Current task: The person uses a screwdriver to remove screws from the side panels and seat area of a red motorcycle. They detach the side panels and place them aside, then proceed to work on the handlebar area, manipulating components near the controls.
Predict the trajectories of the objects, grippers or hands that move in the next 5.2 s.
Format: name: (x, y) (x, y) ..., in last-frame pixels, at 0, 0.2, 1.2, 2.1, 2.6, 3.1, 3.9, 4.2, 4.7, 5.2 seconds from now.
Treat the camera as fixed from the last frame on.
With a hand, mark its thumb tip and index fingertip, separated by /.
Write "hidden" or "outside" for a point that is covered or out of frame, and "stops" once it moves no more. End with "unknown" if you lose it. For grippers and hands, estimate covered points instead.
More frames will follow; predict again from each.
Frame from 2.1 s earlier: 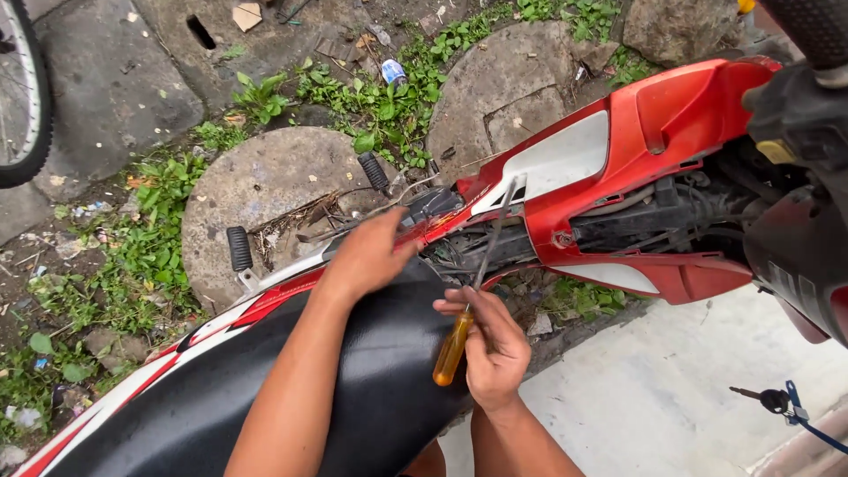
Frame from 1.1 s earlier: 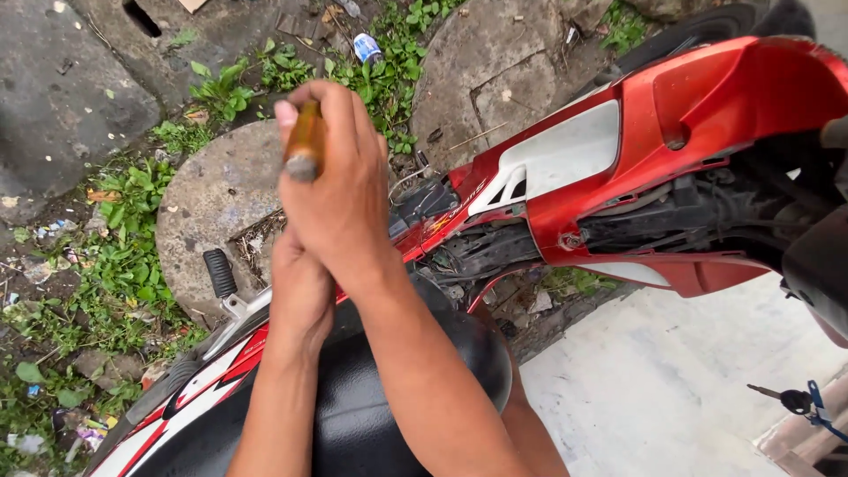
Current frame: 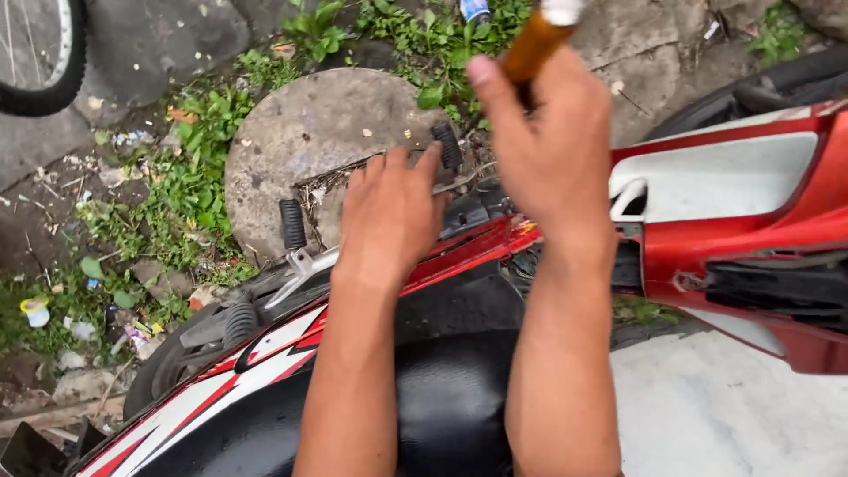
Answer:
amber-handled screwdriver: (529, 56) (500, 59) (418, 101) (389, 166) (385, 172) (388, 156) (567, 154) outside outside outside
left hand: (447, 199)/(435, 147) (449, 184)/(422, 127) (333, 162)/(355, 171) (368, 154)/(362, 131) (371, 150)/(376, 146) (381, 128)/(373, 147) (552, 169)/(540, 118) (621, 351)/(619, 323) outside/(600, 445) outside
right hand: (474, 66)/(499, 104) (450, 72)/(483, 110) (397, 109)/(415, 108) (375, 176)/(393, 189) (390, 191)/(396, 183) (392, 174)/(394, 162) (561, 182)/(566, 181) outside outside outside

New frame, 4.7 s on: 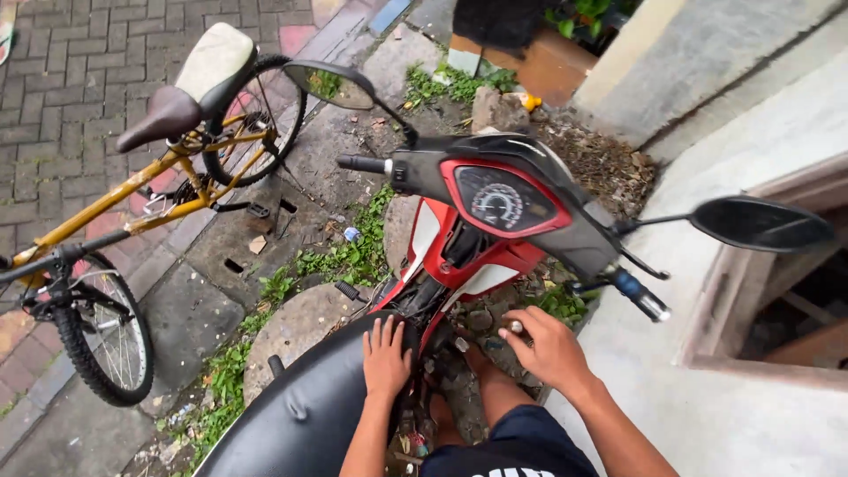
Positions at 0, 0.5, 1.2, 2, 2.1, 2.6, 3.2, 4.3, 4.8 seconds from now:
amber-handled screwdriver: (515, 327) (629, 313) (459, 361) (580, 366) (629, 356) (711, 300) (702, 279) (651, 310) (609, 310)
left hand: (410, 354)/(401, 327) (397, 395)/(386, 360) (354, 434)/(311, 422) (382, 432)/(308, 411) (380, 431)/(307, 410) (448, 321)/(425, 303) (663, 269)/(564, 242) (567, 293)/(566, 317) (578, 285)/(574, 282)
right hand: (505, 335)/(507, 323) (656, 322)/(647, 318) (473, 391)/(465, 366) (558, 354)/(578, 385) (609, 339)/(624, 373) (694, 283)/(681, 304) (673, 263)/(670, 285) (631, 293)/(643, 296) (603, 284)/(617, 289)

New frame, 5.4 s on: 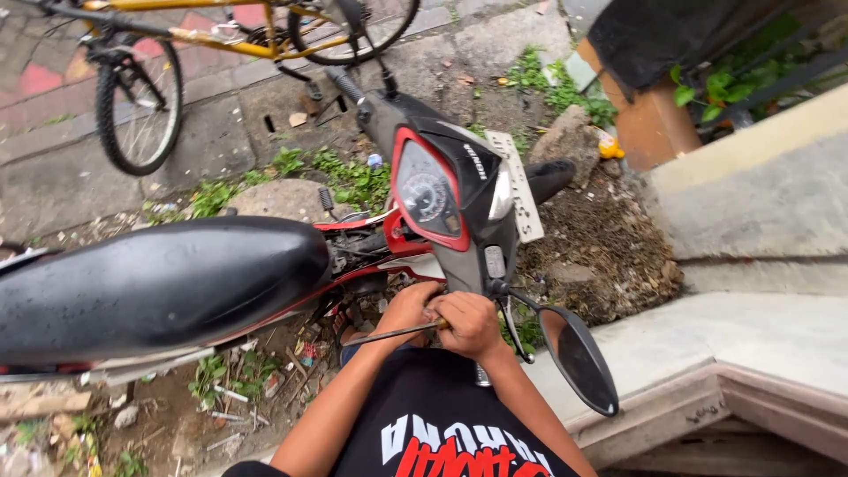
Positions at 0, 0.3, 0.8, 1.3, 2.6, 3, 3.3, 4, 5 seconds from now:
amber-handled screwdriver: (421, 329) (425, 326) (421, 328) (418, 327) (486, 293) stops
left hand: (431, 312)/(440, 290) (435, 305)/(442, 289) (445, 298)/(441, 293) (434, 308)/(431, 303) (470, 263)/(496, 275) stops
right hand: (431, 308)/(433, 311) (434, 310)/(433, 311) (426, 310)/(433, 317) (435, 310)/(432, 315) (466, 295)/(465, 283) stops

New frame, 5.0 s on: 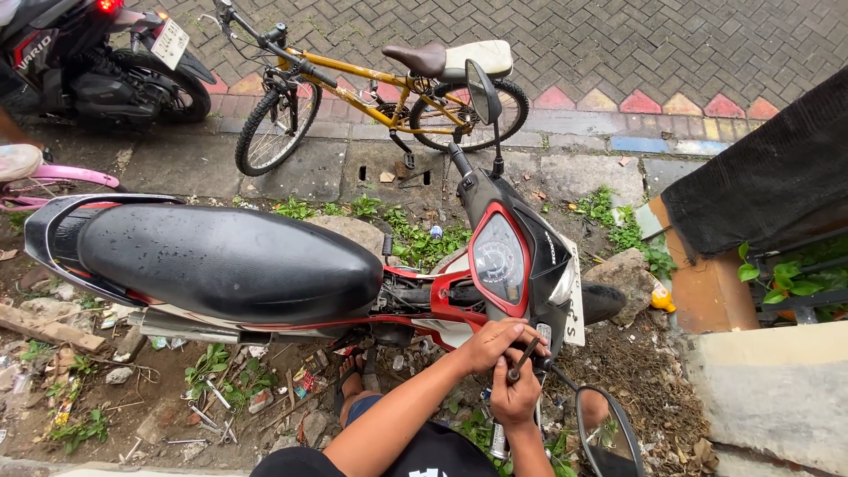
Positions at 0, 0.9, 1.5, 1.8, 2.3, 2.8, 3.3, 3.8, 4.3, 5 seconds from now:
amber-handled screwdriver: (519, 363) (525, 361) (447, 418) (447, 402) (448, 403) (538, 384) (576, 390) (658, 406) (647, 399) (651, 412)
motorcycle handlebar with speedometer: (513, 257) (513, 258) (523, 259) (523, 260) (520, 256) (509, 252) (511, 256) (518, 253) (519, 252) (535, 258)
left hand: (523, 325)/(543, 352) (525, 327)/(541, 351) (532, 333)/(547, 356) (533, 336)/(547, 356) (522, 333)/(535, 332) (387, 300)/(399, 293) (435, 309)/(449, 308) (547, 342)/(562, 326) (554, 365)/(570, 322) (600, 416)/(619, 399)
right hand: (503, 362)/(504, 353) (504, 365)/(502, 355) (446, 413)/(442, 409) (453, 408)/(453, 403) (469, 409)/(468, 417) (554, 382)/(553, 374) (573, 379)/(570, 377) (648, 396)/(638, 400) (649, 389)/(641, 390) (665, 406)/(659, 402)

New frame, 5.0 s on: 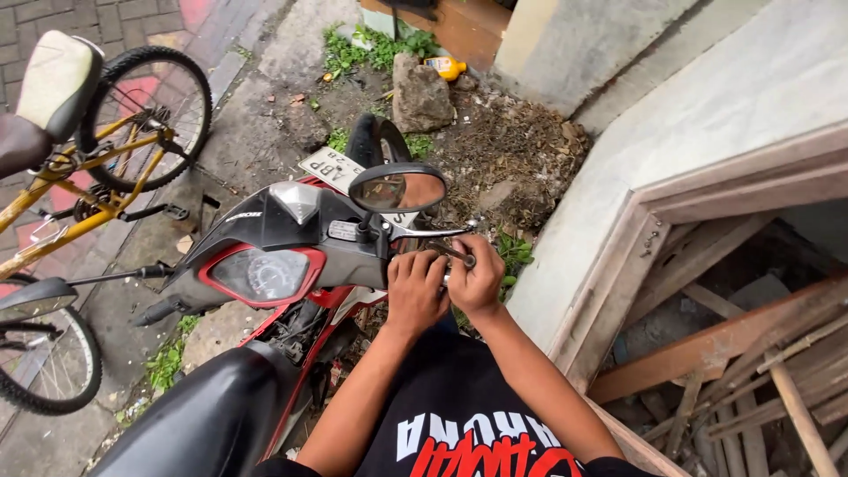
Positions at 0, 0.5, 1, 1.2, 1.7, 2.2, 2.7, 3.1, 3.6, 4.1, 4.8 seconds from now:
amber-handled screwdriver: (458, 256) (466, 246) (478, 109) (478, 82) (433, 137) (403, 47) outside (332, 9) (245, 156) (255, 308) (293, 305)
motorcycle handlebar with speedometer: (269, 254) (270, 249) (275, 216) (265, 231) (264, 228) (273, 219) (270, 216) (288, 225) (295, 243) (296, 251) (303, 253)
left hand: (451, 280)/(446, 256) (448, 290)/(437, 274) (439, 244)/(447, 235) (441, 262)/(443, 246) (435, 236)/(422, 216) (415, 188)/(402, 187) (383, 242)/(384, 272) (390, 285)/(375, 303) (380, 319)/(362, 340) (370, 346)/(349, 361) (371, 349)/(347, 361)
right hand: (460, 240)/(456, 241) (457, 240)/(451, 245) (464, 115)/(462, 121) (470, 99)/(467, 99) (445, 142)/(425, 132) (417, 42)/(382, 49) outside (335, 19)/(330, 31) (249, 163)/(243, 175) (261, 303)/(256, 324) (289, 290)/(285, 312)

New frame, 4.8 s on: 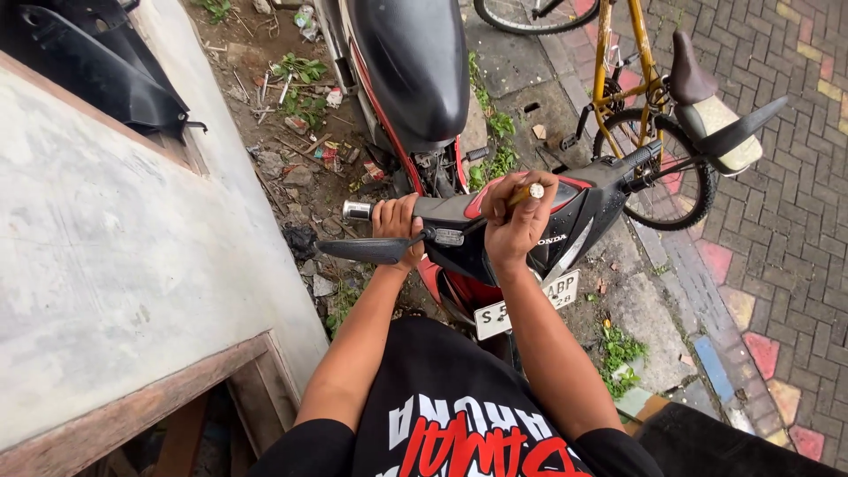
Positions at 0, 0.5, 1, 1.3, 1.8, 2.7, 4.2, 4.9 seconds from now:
right hand: (542, 199)/(520, 183) (549, 198)/(517, 189) (534, 183)/(505, 181) (541, 183)/(511, 180) (534, 196)/(503, 190) (487, 161)/(477, 181) (473, 191)/(494, 234) (537, 167)/(546, 189)

